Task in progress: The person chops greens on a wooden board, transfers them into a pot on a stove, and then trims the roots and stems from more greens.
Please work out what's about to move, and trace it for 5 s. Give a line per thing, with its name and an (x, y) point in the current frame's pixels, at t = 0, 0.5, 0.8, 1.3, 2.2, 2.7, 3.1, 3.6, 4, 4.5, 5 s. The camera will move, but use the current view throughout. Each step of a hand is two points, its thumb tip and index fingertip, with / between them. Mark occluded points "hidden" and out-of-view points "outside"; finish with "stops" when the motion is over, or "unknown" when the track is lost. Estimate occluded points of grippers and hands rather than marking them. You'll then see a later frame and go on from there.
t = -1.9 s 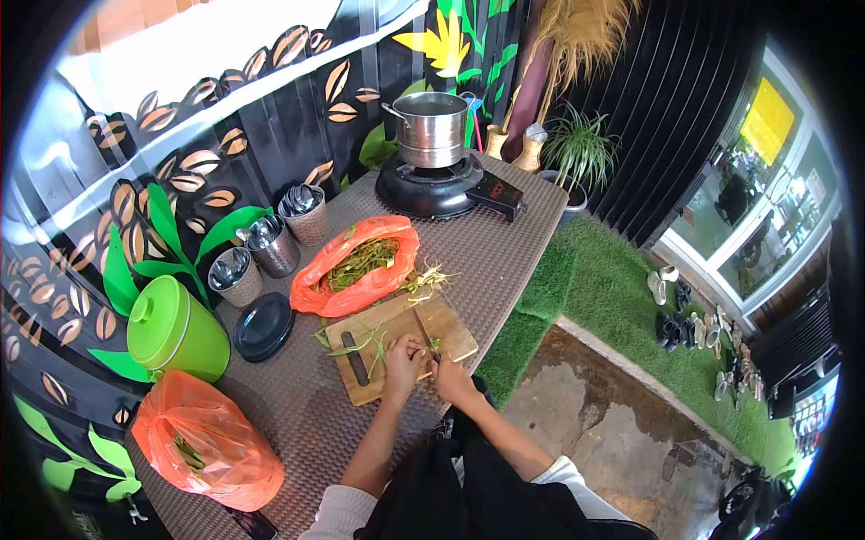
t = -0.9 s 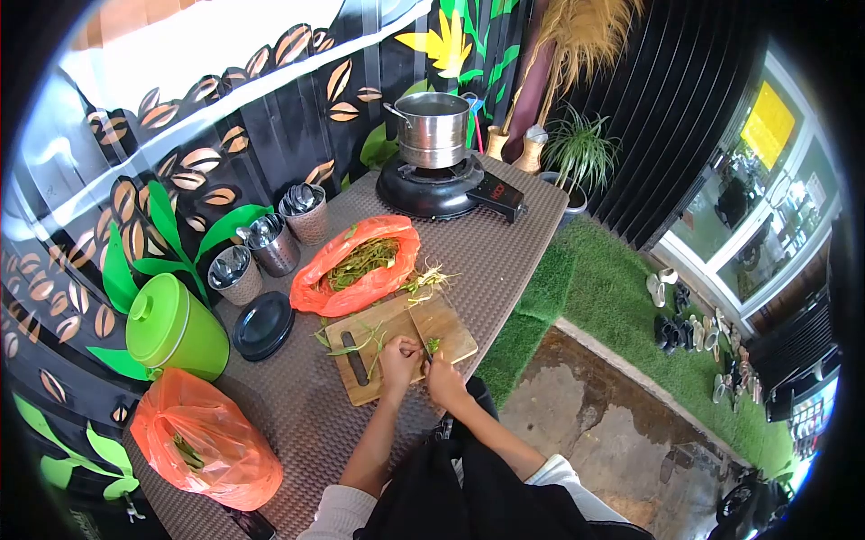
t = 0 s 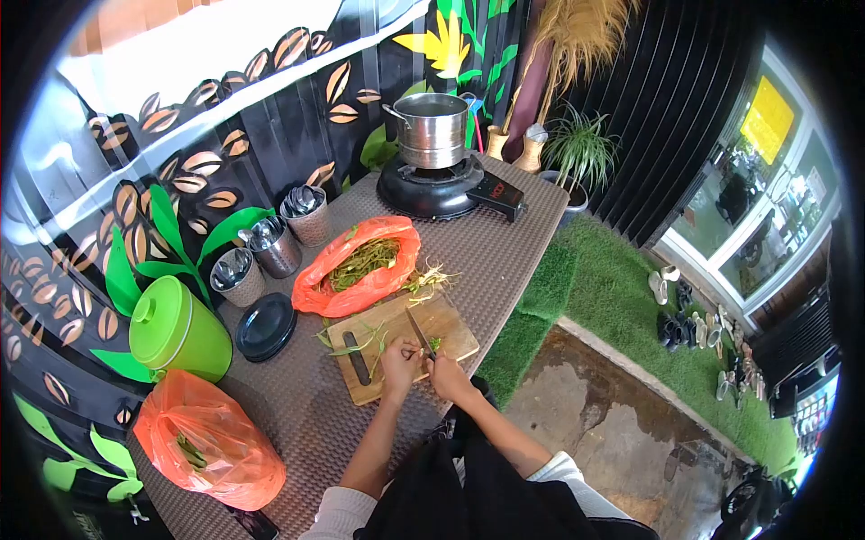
small bunch of green stalks: (409, 354) (409, 354) (407, 353) (407, 356) (391, 350) (386, 348) (390, 356) (398, 351) stops
left hand: (419, 348)/(415, 340) (416, 350)/(412, 342) (415, 349)/(412, 342) (415, 351)/(410, 345) (400, 345)/(398, 339) (385, 352)/(381, 345) (375, 352)/(384, 339) (389, 349)/(387, 341) (401, 361)/(400, 354) (406, 349)/(403, 345) (407, 344)/(404, 340)

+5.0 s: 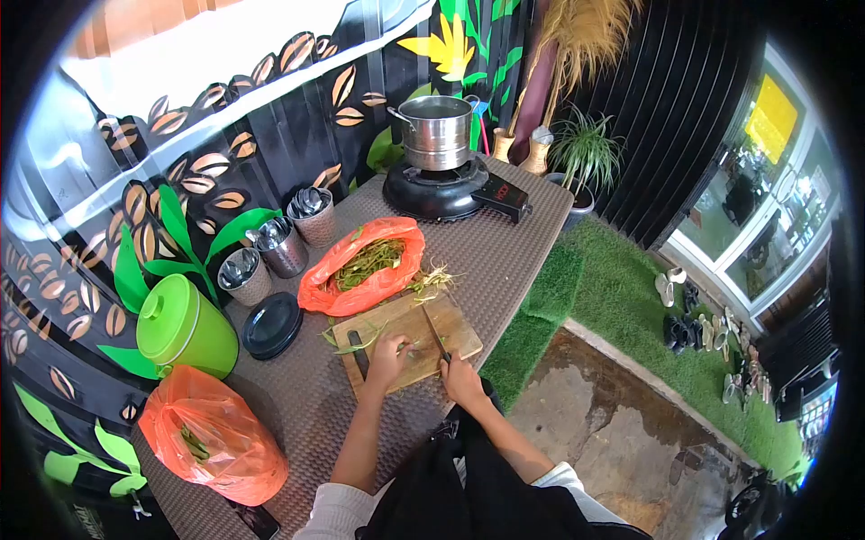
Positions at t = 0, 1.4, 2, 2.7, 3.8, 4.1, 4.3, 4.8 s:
small bunch of green stalks: (407, 348) (419, 359) (418, 361) (417, 361) (418, 359) stops
left hand: (411, 342)/(408, 338) (430, 353)/(428, 347) stops

